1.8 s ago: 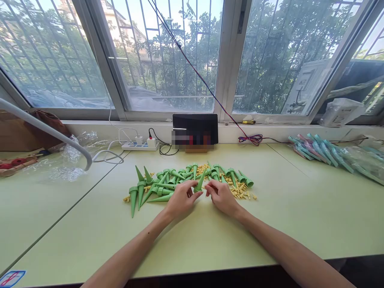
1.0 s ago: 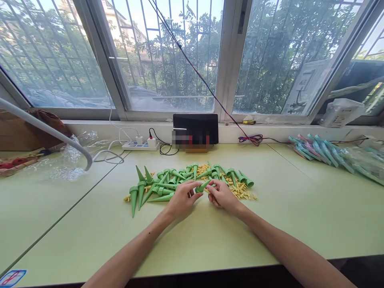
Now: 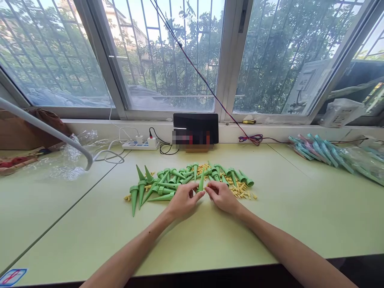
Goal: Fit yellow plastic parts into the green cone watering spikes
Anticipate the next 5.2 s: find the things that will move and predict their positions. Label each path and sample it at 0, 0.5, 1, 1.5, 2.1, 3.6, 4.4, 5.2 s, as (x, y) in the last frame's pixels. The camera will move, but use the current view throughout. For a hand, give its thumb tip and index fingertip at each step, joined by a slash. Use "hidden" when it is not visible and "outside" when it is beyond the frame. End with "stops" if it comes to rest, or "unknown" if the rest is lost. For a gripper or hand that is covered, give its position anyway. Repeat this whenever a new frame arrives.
left hand: (204, 192)/(201, 196) (203, 193)/(205, 185) (205, 193)/(201, 197) (206, 194)/(199, 197) (205, 195)/(198, 198) (203, 185)/(195, 196) (204, 188)/(203, 193) (203, 184)/(200, 192)

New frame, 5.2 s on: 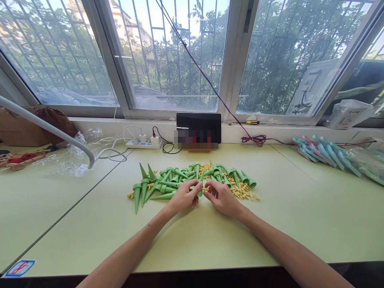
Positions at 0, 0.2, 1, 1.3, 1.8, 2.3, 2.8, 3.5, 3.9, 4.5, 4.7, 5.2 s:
left hand: (205, 184)/(202, 191) (203, 181)/(201, 191) (205, 184)/(205, 189) (207, 187)/(204, 187) (207, 192)/(206, 185) (206, 192)/(209, 185) (206, 186)/(207, 187) (205, 191)/(206, 186) (206, 188)/(204, 186) (206, 192)/(207, 186) (206, 193)/(208, 185) (206, 190)/(206, 186)
right hand: (205, 193)/(205, 192) (205, 194)/(203, 189) (208, 188)/(205, 188) (209, 187)/(208, 193) (210, 185)/(214, 195) (210, 184)/(214, 195) (207, 187)/(206, 190) (206, 186)/(209, 197) (206, 186)/(207, 189) (209, 185)/(213, 196) (209, 184)/(214, 194) (207, 184)/(208, 189)

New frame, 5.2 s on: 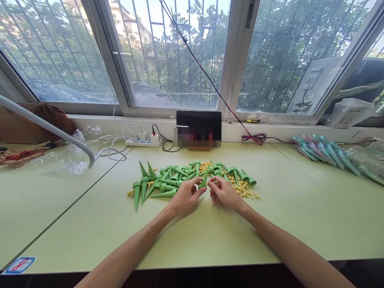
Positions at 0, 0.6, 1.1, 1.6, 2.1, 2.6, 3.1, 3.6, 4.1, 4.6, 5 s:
green cone watering spike: (204, 182) (204, 181) (205, 182) (202, 179) (203, 180) (204, 182) (206, 181) (205, 181) (205, 181) (203, 182) (198, 188)
small yellow plastic part: (208, 184) (208, 187) (208, 188) (206, 184) (207, 184) (208, 187) (208, 186) (208, 187) (208, 187) (207, 187) (204, 193)
right hand: (207, 183)/(208, 187) (208, 186)/(212, 194) (207, 186)/(212, 195) (207, 182)/(210, 190) (208, 185)/(210, 194) (207, 183)/(212, 194) (207, 183)/(211, 195) (208, 185)/(211, 195) (209, 185)/(211, 195) (212, 177)/(215, 188) (211, 179)/(213, 189)

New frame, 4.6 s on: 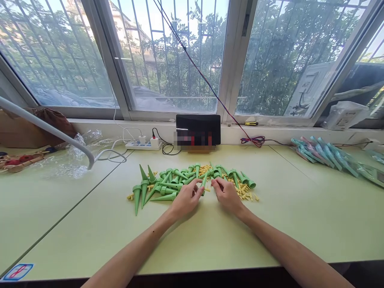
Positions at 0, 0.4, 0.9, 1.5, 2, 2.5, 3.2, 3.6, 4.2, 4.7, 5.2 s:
green cone watering spike: (203, 185) (199, 191) (197, 194) (199, 199) stops
small yellow plastic part: hidden hidden hidden hidden hidden hidden (228, 177) (226, 175) (205, 190) stops
left hand: (204, 187)/(205, 185) (204, 190)/(204, 189) (202, 192)/(201, 194) (202, 185)/(198, 192) (200, 184)/(195, 195) (200, 183)/(193, 195) (200, 185)/(193, 195) (200, 185)/(194, 196) (205, 194)/(204, 198) (205, 196)/(204, 201) (204, 192)/(205, 198)
right hand: (212, 180)/(215, 191) (211, 182)/(213, 192) (209, 185)/(212, 196) (213, 180)/(213, 190) (217, 179)/(216, 182) (230, 178)/(228, 180) (230, 180)/(229, 181) (227, 174)/(227, 177) (207, 189)/(207, 192) (208, 189)/(207, 192) (209, 188)/(206, 189)

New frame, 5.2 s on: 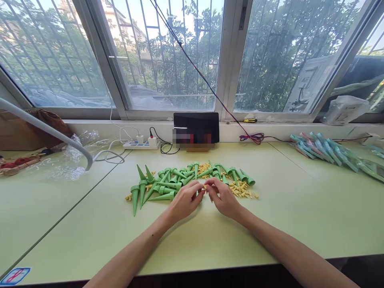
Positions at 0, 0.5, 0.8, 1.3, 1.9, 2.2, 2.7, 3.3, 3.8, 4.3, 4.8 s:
green cone watering spike: (198, 198) (198, 198) (198, 198) (198, 198) (198, 198) (198, 198) (197, 194) (198, 194) (197, 191) (195, 186) (195, 187)
small yellow plastic part: (203, 194) (203, 194) (203, 194) (203, 194) (203, 194) (203, 194) (203, 196) (203, 193) (203, 190) (201, 186) (201, 185)
small yellow plastic part: (205, 187) (206, 186) (205, 184) (205, 185) (205, 186) (209, 181) (209, 180) (208, 181) (208, 180) (207, 181) (207, 183)
left hand: (203, 191)/(204, 197) (202, 188)/(204, 192) (202, 187)/(203, 191) (201, 187)/(202, 192) (201, 187)/(201, 193) (200, 184)/(198, 192) (203, 190)/(200, 194) (205, 193)/(203, 193) (203, 196)/(202, 184) (200, 189)/(203, 181) (201, 189)/(204, 181)

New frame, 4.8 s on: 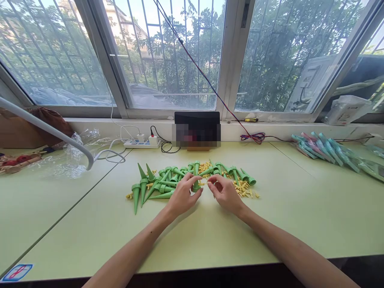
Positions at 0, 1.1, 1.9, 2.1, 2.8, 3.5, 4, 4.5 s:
right hand: (209, 184)/(207, 184) (206, 187)/(205, 187) (206, 186)/(205, 186) (206, 186)/(205, 187) (204, 190)/(203, 189) stops

